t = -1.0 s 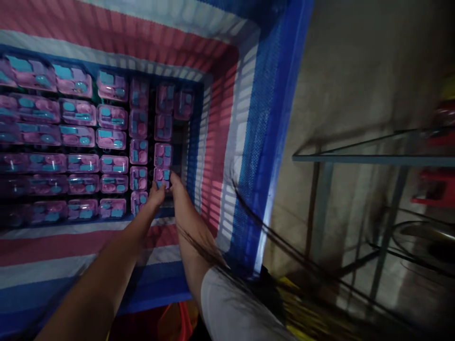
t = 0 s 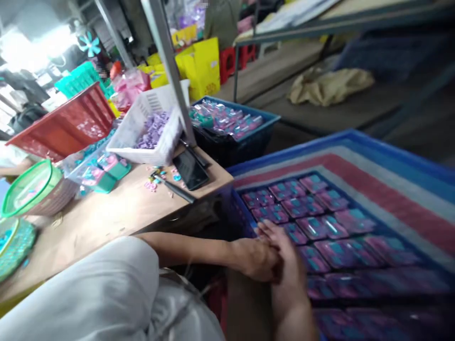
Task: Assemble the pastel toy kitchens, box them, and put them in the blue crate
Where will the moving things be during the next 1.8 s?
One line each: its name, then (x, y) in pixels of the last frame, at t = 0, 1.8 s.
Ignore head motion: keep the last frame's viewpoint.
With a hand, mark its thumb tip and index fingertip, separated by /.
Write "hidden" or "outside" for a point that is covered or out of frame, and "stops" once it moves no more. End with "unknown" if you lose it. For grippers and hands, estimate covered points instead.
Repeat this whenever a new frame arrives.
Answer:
left hand: (275, 273)/(266, 263) (235, 305)/(320, 291)
right hand: (276, 229)/(264, 224) outside/(341, 322)

